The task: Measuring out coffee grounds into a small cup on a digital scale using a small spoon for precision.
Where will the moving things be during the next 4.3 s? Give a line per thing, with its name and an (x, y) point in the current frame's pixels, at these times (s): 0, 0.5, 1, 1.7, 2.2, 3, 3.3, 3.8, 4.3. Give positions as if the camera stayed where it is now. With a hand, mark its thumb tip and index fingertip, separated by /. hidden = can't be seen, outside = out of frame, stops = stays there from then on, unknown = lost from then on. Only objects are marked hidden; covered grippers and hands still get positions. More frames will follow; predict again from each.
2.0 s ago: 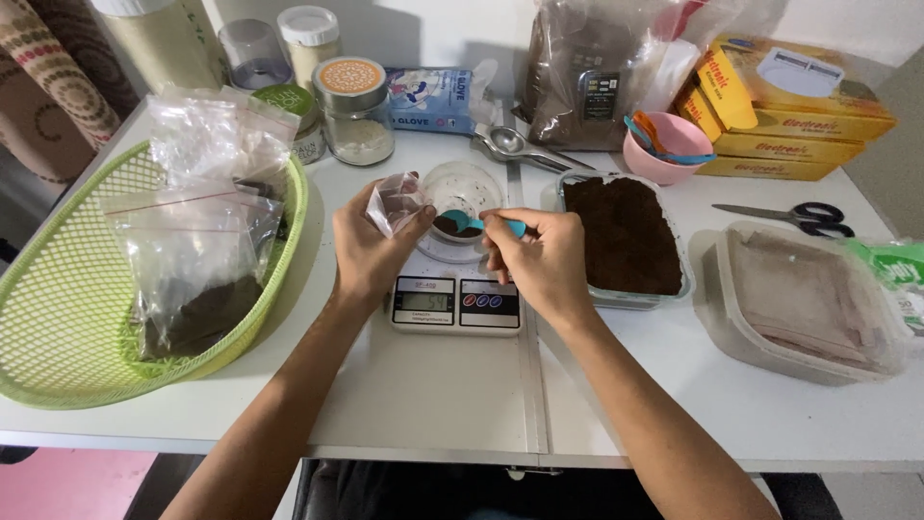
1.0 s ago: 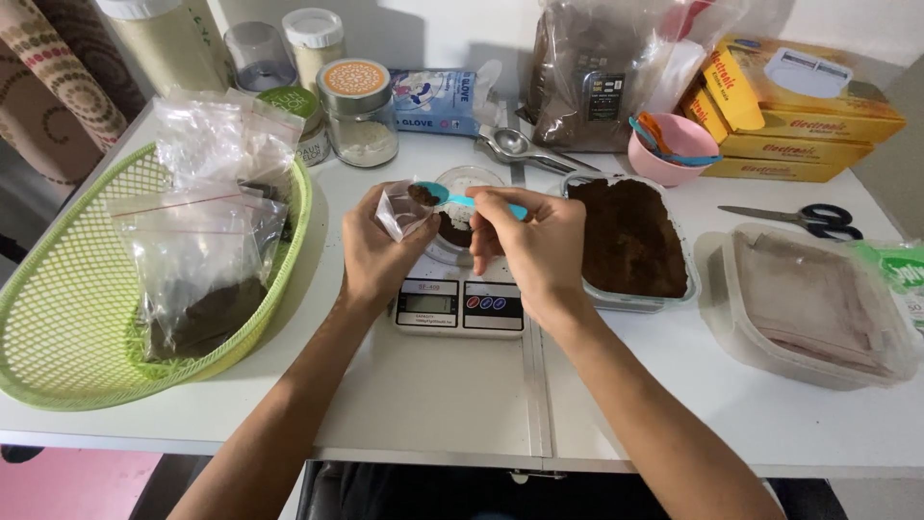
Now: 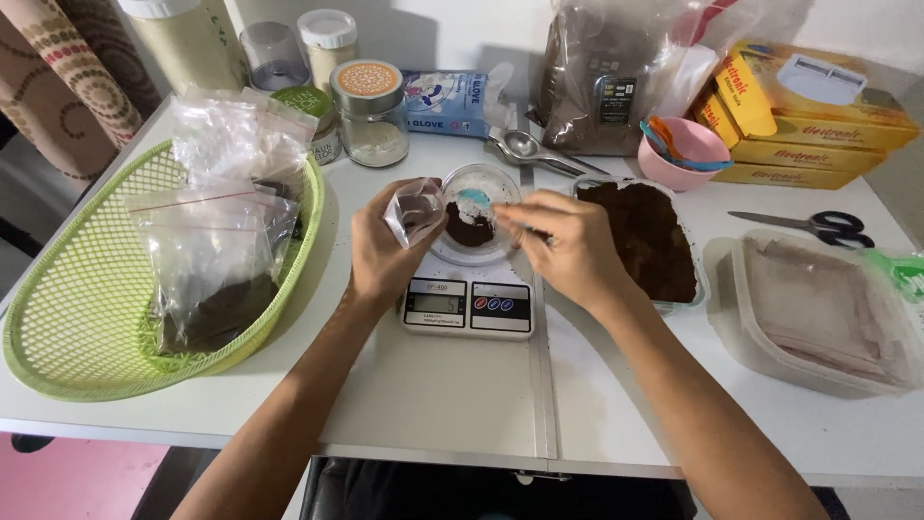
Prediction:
small teal measuring spoon: (488, 204) (479, 227) (492, 214) (490, 234) (481, 223) (493, 234) (481, 230) (501, 207) (475, 210)
right hand: (500, 215)/(491, 213) (496, 244)/(487, 245) (505, 226)/(494, 219) (504, 244)/(489, 232) (500, 243)/(490, 240) (509, 242)/(490, 234) (499, 238)/(482, 227) (520, 217)/(502, 202) (498, 214)/(476, 210)

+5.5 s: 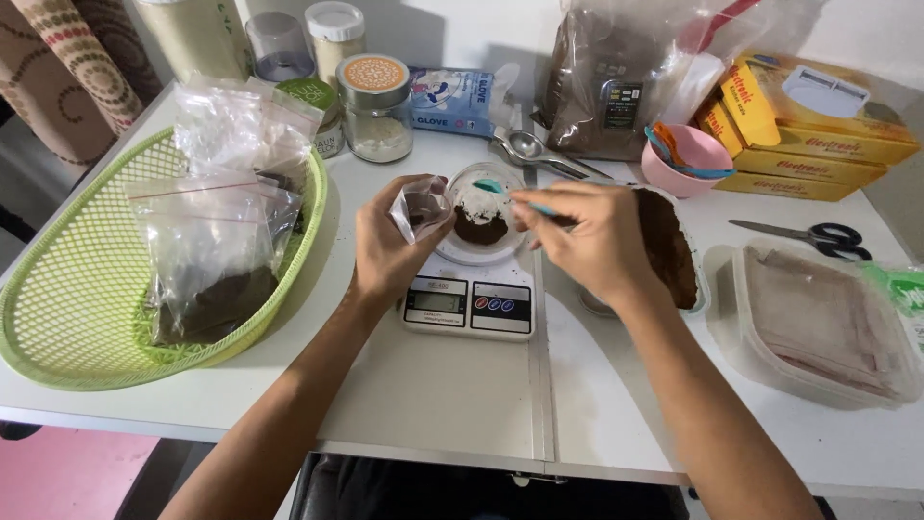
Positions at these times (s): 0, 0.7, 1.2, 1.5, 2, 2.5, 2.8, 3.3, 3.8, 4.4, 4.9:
small teal measuring spoon: (508, 195) (488, 217) (477, 223) (488, 222) (487, 234) (475, 224) (486, 214) (501, 199) (472, 201) (435, 180) (427, 189)
small clear plastic pouch: (420, 209) (418, 212) (420, 212) (421, 211) (417, 207) (413, 203) (412, 203) (414, 204) (415, 206) (401, 208) (396, 205)
left hand: (457, 219)/(441, 180) (453, 217)/(439, 177) (455, 216)/(440, 179) (455, 217)/(441, 177) (452, 208)/(437, 177) (456, 209)/(436, 179) (455, 209)/(433, 179) (455, 212)/(434, 178) (450, 220)/(435, 182) (449, 220)/(430, 183) (431, 215)/(418, 185)
right hand: (519, 206)/(510, 201) (504, 233)/(491, 234) (497, 247)/(487, 245) (508, 242)/(496, 241) (507, 246)/(491, 244) (496, 238)/(483, 228) (511, 229)/(501, 220) (528, 211)/(519, 201) (499, 213)/(487, 201) (422, 185)/(417, 206) (420, 185)/(415, 194)

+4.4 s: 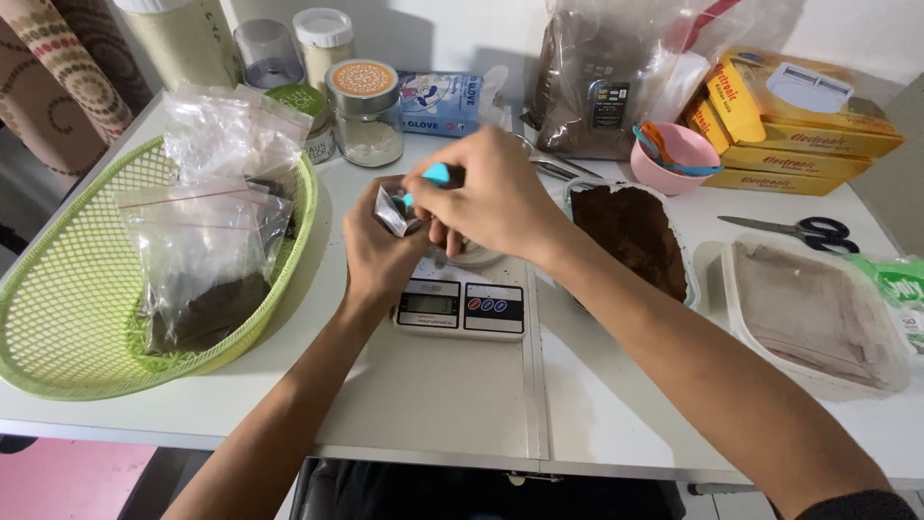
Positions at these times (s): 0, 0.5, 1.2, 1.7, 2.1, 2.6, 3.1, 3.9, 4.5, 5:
small teal measuring spoon: (424, 182) (417, 191) (497, 179) (510, 200) (490, 201) (496, 214) (490, 196) (497, 206) (464, 217) (467, 222)
small clear plastic pouch: (393, 211) (388, 208) (385, 202) (396, 186) (405, 174) (405, 176) (399, 177) (396, 188) (394, 196) (398, 202)
small clear plastic cup: (471, 248) (471, 248) (471, 248) (481, 208) (480, 211) (477, 211) (471, 211) (472, 201) stops
left hand: (441, 221)/(421, 185) (423, 217)/(409, 187) (421, 208)/(400, 193) (441, 204)/(406, 185) (460, 198)/(400, 161) (453, 189)/(385, 162) (457, 191)/(397, 174) (427, 199)/(401, 170) (425, 209)/(416, 181) (428, 213)/(425, 183)
right hand: (412, 187)/(408, 208) (409, 188)/(405, 196) (513, 170)/(505, 177) (533, 198)/(520, 194) (507, 209)/(500, 197) (509, 224)/(501, 211) (507, 222)/(498, 201) (512, 212)/(506, 200) (488, 226)/(479, 215) (488, 237)/(482, 233)

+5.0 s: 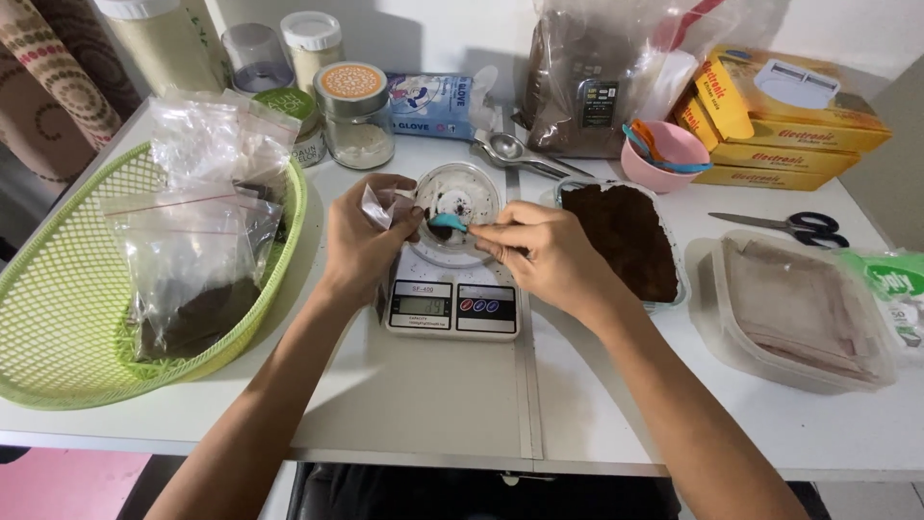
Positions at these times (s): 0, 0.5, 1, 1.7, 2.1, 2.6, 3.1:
small teal measuring spoon: (456, 224) (464, 197) (456, 223) (471, 229) (463, 233) (454, 215) (474, 201)
small clear plastic pouch: (387, 205) (393, 210) (400, 211) (398, 214) (399, 215) (403, 214) (410, 217)
left hand: (417, 216)/(413, 186) (424, 219)/(417, 188) (421, 222)/(419, 188) (426, 219)/(412, 197) (424, 215)/(413, 194) (435, 213)/(418, 202) (441, 219)/(424, 203)
right hand: (477, 239)/(471, 234) (487, 226)/(478, 219) (484, 242)/(474, 248) (481, 245)/(473, 249) (487, 241)/(471, 234) (479, 233)/(476, 222) (503, 216)/(499, 204)

